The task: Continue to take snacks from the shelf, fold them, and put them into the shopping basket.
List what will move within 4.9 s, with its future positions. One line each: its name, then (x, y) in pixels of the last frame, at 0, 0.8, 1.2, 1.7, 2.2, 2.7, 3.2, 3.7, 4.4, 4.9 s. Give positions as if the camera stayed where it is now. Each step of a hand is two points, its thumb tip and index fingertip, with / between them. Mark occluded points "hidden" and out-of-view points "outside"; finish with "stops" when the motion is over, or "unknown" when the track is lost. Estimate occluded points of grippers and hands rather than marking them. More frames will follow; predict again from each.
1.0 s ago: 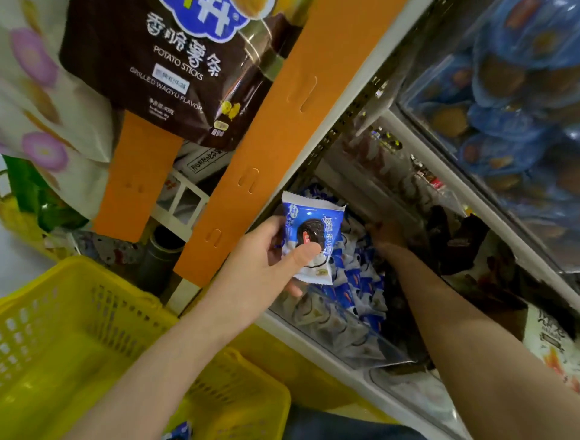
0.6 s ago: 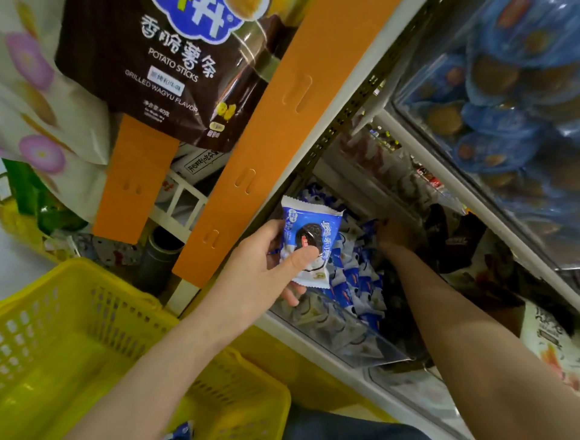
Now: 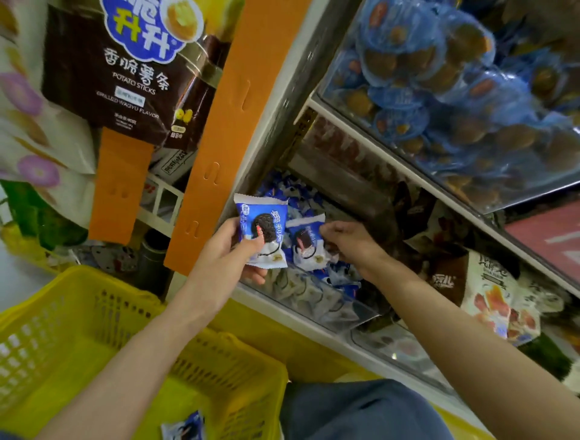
blue and white cookie packet: (263, 230) (350, 190) (343, 206) hidden hidden hidden hidden hidden hidden hidden
blue and white cookie packet: (307, 242) (306, 249) (306, 249) (306, 249) (306, 249) (305, 247) (303, 290) (249, 355) (179, 430) (167, 426)
left hand: (263, 234)/(271, 222) (288, 245)/(293, 227) (286, 254)/(283, 263) (287, 252)/(283, 267) (287, 256)/(283, 264) (283, 263)/(286, 253) (294, 302)/(283, 274) (246, 352)/(237, 332) outside/(160, 431) (156, 428)/(150, 416)
right hand: (320, 227)/(314, 230) (345, 191)/(351, 189) (344, 214)/(350, 209) (327, 196)/(324, 200) (321, 190)/(319, 195) (288, 251)/(302, 238) (309, 262)/(296, 271) (251, 355)/(248, 356) (283, 373)/(280, 365) (284, 371)/(280, 362)

